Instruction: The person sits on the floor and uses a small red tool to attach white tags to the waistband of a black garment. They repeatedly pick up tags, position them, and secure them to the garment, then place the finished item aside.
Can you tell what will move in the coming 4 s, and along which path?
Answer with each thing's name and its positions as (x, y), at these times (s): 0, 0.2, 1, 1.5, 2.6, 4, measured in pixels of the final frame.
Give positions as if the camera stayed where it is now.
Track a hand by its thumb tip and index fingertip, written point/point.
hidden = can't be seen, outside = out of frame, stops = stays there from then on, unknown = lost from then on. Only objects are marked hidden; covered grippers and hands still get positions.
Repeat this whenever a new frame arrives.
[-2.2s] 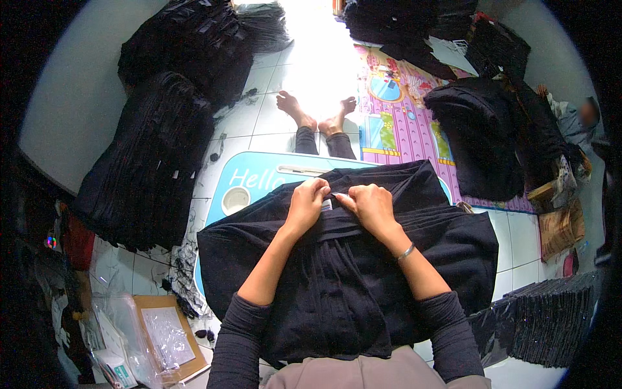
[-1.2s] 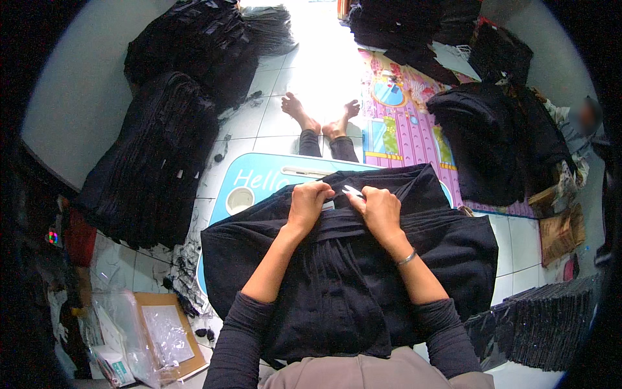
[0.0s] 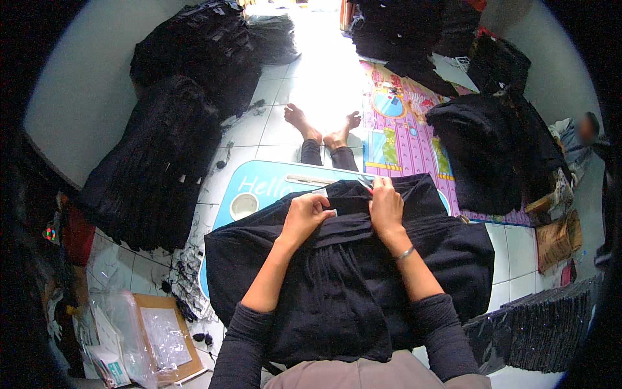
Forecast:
left hand: (334, 214)/(326, 206) (333, 215)/(325, 203) (344, 187)/(345, 188) (360, 197)/(357, 194) (206, 192)/(189, 179) (345, 192)/(344, 193)
right hand: (375, 195)/(376, 185) (369, 195)/(370, 194) (364, 184)/(369, 192) (362, 185)/(361, 193) (366, 188)/(377, 197) (365, 187)/(367, 188)

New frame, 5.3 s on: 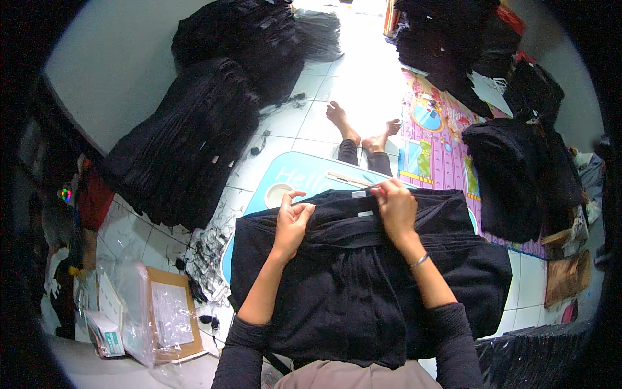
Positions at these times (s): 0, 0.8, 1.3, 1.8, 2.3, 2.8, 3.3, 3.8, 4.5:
small red thread snips: (375, 187) (336, 207) (357, 199) (410, 214) (356, 214) (344, 228) (328, 236) (332, 226) (393, 200)
black garment with white tag: (348, 277) (347, 278) (349, 276) (361, 275) (349, 288) (348, 287) (345, 285) (352, 282) (366, 276)
left hand: (313, 205)/(306, 193) (320, 203)/(320, 202) (312, 203)/(307, 200) (308, 219)/(311, 199) (316, 246)/(308, 224) (320, 240)/(320, 237) (310, 228)/(310, 230) (232, 175)/(221, 151) (367, 218)/(367, 204)
right hand: (376, 189)/(380, 190) (334, 211)/(349, 215) (350, 204)/(368, 204) (410, 218)/(412, 214) (356, 221)/(365, 222) (340, 230)/(358, 234) (323, 239)/(343, 242) (328, 229)/(345, 234) (396, 205)/(400, 207)

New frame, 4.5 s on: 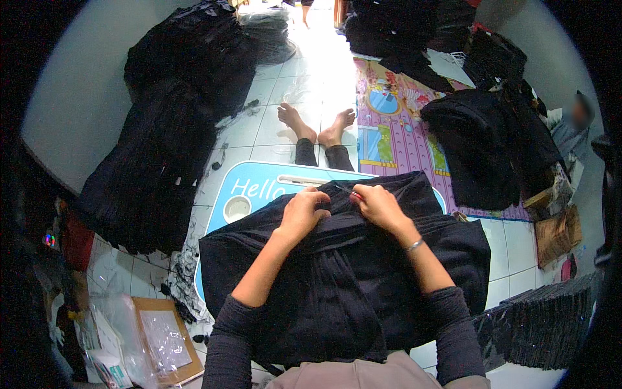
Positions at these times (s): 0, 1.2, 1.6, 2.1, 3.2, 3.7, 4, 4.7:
small red thread snips: (351, 193) (356, 181) (356, 188) (342, 196) (353, 180) (367, 173) stops
left hand: (327, 214)/(325, 201) (335, 202)/(334, 194) (332, 192)/(332, 189) (330, 189)/(329, 185) (240, 180)/(219, 162) (333, 205)/(329, 191) (359, 195)/(352, 185) (288, 195)/(278, 187)
right hand: (354, 197)/(360, 198) (359, 187)/(366, 189) (351, 189)/(366, 197) (339, 197)/(354, 201) (350, 191)/(359, 185) (359, 183)/(364, 191) (360, 178)/(358, 180) (358, 175)/(357, 170)

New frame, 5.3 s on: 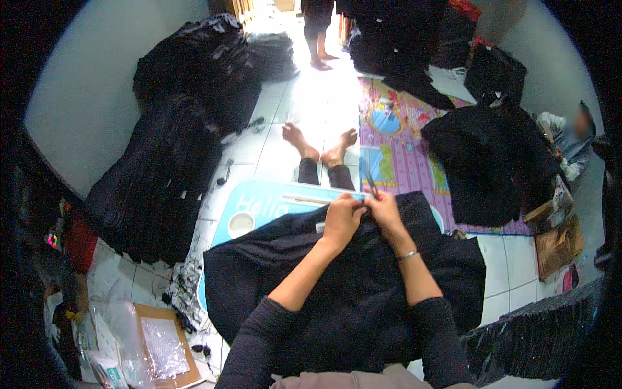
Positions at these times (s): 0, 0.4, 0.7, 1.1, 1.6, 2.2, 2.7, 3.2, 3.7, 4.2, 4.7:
small red thread snips: (373, 188) (365, 191) (369, 198) (358, 211) (321, 206) (310, 208) (291, 229) (294, 218) (295, 226) (297, 227) (309, 216)
black garment with white tag: (338, 288) (342, 284) (339, 288) (339, 288) (326, 291) (320, 290) (318, 292) stops
left hand: (362, 210)/(360, 203) (353, 204)/(351, 205) (349, 202)/(349, 204) (345, 200)/(346, 202) (277, 223)/(267, 212) (273, 228)/(265, 221) (278, 227)/(274, 218) (293, 231)/(294, 221) (280, 214)/(283, 214) (274, 211)/(278, 217) (264, 209)/(270, 217)
right hand: (364, 198)/(361, 189) (358, 196)/(360, 188) (364, 197)/(379, 204) (355, 212)/(370, 216) (317, 211)/(330, 204) (316, 213)/(317, 207) (285, 231)/(292, 225) (291, 221)/(294, 215) (291, 228)/(310, 229) (292, 230)/(310, 231) (304, 219)/(324, 220)

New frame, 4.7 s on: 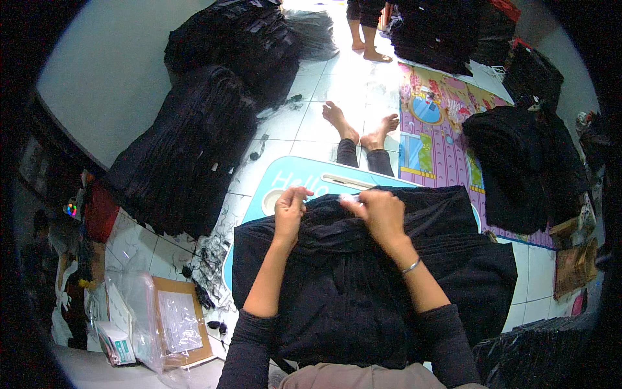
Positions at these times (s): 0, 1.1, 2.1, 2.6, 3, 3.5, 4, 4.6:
small red thread snips: (350, 199) (345, 237) (340, 233) (356, 211) (434, 222) (385, 189) (381, 199) (375, 201)
black garment with white tag: (348, 276) (350, 286) (349, 285) (367, 280) stops
left hand: (303, 187)/(308, 196) (322, 253)/(319, 267) (236, 188)/(230, 182) (306, 215)/(302, 208) (340, 238)/(333, 227) (371, 196)/(365, 194) (360, 184)/(358, 187) (270, 169)/(262, 166)
right hand: (345, 202)/(365, 205) (341, 242)/(362, 238) (335, 239)/(354, 237) (352, 216)/(368, 221) (423, 220)/(430, 216) (384, 193)/(389, 194) (376, 202)/(391, 207) (370, 206)/(378, 203)

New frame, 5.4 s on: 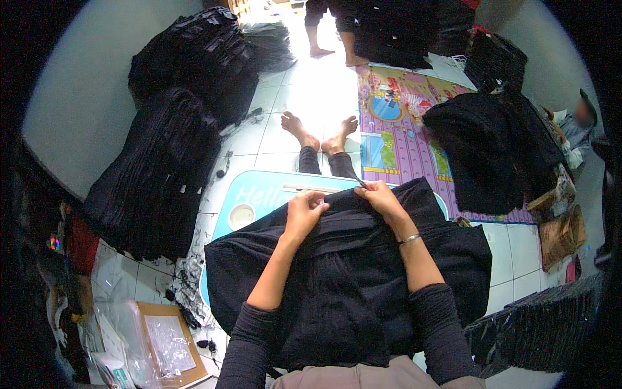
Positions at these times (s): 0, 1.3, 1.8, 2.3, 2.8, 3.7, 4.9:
small red thread snips: (362, 182) (345, 202) (352, 189) (349, 187) (349, 186) (350, 185) (299, 208)
black garment with white tag: (338, 278) (339, 279) (338, 279) (346, 274) (345, 276) (320, 282) (317, 283)
left hand: (328, 205)/(323, 195) (335, 188)/(336, 191) (239, 183)/(231, 174) (341, 196)/(339, 192) (235, 189)/(223, 176) (266, 212)/(263, 203) (235, 197)/(243, 205)
right hand: (354, 190)/(353, 195) (341, 204)/(357, 204) (344, 190)/(356, 190) (348, 191)/(350, 188) (345, 188)/(351, 186) (352, 186)/(357, 185) (295, 210)/(311, 216)

